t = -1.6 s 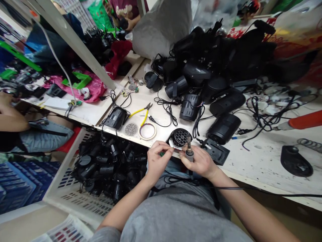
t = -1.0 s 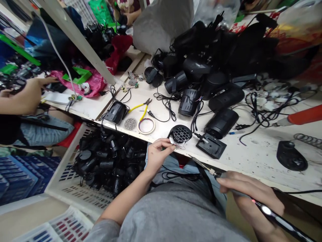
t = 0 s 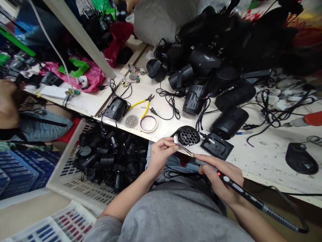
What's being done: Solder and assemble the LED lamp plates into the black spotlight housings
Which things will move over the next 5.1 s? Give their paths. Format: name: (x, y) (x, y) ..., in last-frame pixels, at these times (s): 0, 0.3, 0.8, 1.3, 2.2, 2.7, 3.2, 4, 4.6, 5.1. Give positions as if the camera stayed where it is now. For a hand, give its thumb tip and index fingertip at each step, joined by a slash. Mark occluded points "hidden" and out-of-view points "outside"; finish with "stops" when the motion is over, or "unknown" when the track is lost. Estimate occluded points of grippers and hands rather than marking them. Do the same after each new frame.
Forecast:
soldering iron: (229, 182) (232, 178) (234, 179) (233, 178) (231, 178) (235, 181) (233, 180) (247, 193) (202, 151) (215, 158)
round LED lamp plate: (182, 144) (182, 144) (184, 144) (183, 144) (183, 144) (184, 142) (185, 143) (185, 142) (186, 131) (187, 127)
left hand: (179, 147)/(175, 147) (180, 147)/(175, 148) (181, 147)/(175, 148) (181, 146)/(175, 148) (181, 146)/(175, 148) (181, 147)/(175, 148) (183, 145)/(177, 146) (185, 145)/(178, 147) (182, 134)/(174, 137) (172, 141)/(166, 142)
right hand: (204, 164)/(195, 158) (208, 161)/(198, 154) (210, 161)/(200, 155) (210, 160)/(200, 154) (208, 161)/(199, 154) (213, 163)/(204, 155) (210, 162)/(202, 155) (227, 177)/(211, 165) (191, 141)/(199, 128) (193, 149)/(206, 139)

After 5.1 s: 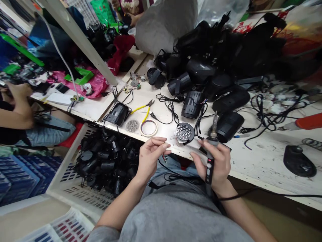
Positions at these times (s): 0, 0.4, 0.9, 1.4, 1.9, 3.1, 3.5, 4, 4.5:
soldering iron: (210, 160) (231, 163) (258, 168) (279, 175) (307, 228) (313, 231) outside outside hidden
small green circuit board with red wires: hidden hidden (227, 157) (226, 155) (227, 154) (229, 153) (234, 153) outside hidden
left hand: (170, 144)/(165, 145) (233, 153)/(211, 148) (229, 157)/(223, 149) (228, 162)/(227, 153) (220, 161)/(225, 149) (228, 166)/(228, 148) (231, 169)/(233, 148) outside (315, 231)/(314, 208)

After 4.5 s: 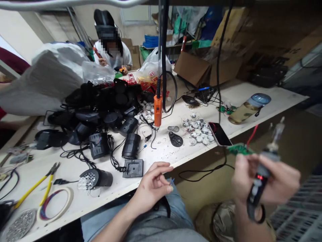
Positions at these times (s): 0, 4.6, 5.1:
soldering iron: (262, 176) hidden (112, 212)

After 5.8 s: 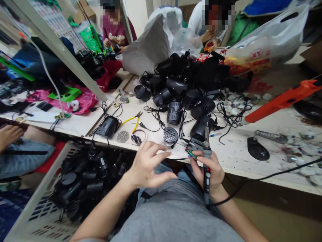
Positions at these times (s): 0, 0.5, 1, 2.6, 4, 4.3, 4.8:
soldering iron: (207, 168) (200, 171) (204, 166) hidden (245, 180) (215, 177) (208, 172)
green circuit board with power lead: (192, 154) (188, 159) (159, 160) (171, 160) stops
left hand: (174, 168)/(170, 151) (186, 148)/(184, 147) (161, 143)/(158, 145) (172, 148)/(167, 148) (173, 142)/(169, 147) stops
right hand: (191, 156)/(197, 160) (189, 162)/(190, 168) (184, 160)/(191, 160) unknown

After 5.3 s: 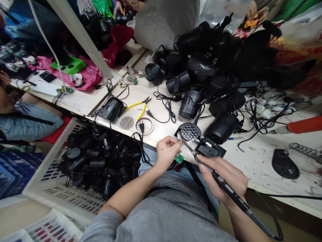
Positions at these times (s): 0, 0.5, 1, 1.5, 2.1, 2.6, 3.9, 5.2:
soldering iron: (222, 184) (221, 182) (221, 181) (229, 188) (227, 187) (224, 184) (222, 181) (235, 192)
right hand: (202, 164)/(197, 158) (202, 164)/(196, 156) (202, 164)/(196, 157) (207, 169)/(201, 161) (205, 166)/(200, 161) (202, 163)/(197, 158) (202, 164)/(197, 158) (212, 171)/(206, 163)

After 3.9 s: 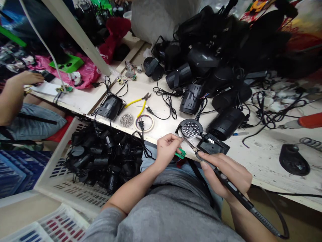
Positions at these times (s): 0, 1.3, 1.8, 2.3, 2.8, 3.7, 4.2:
soldering iron: (225, 180) (239, 191) (291, 210) outside hidden hidden outside
green circuit board with power lead: (181, 153) (181, 153) (186, 156) (195, 159) (193, 163) stops
bundled black power cord with plug: (142, 141) (142, 141) (142, 141) (142, 141) (143, 146) (247, 197) outside
left hand: (183, 138)/(180, 143) (183, 138)/(180, 143) (182, 139)/(180, 142) (183, 138)/(180, 140) (144, 134)/(136, 132) (160, 139)/(160, 124) (183, 131)/(191, 120)
right hand: (203, 162)/(199, 156) (214, 169)/(208, 161) (248, 182)/(246, 174) outside unknown

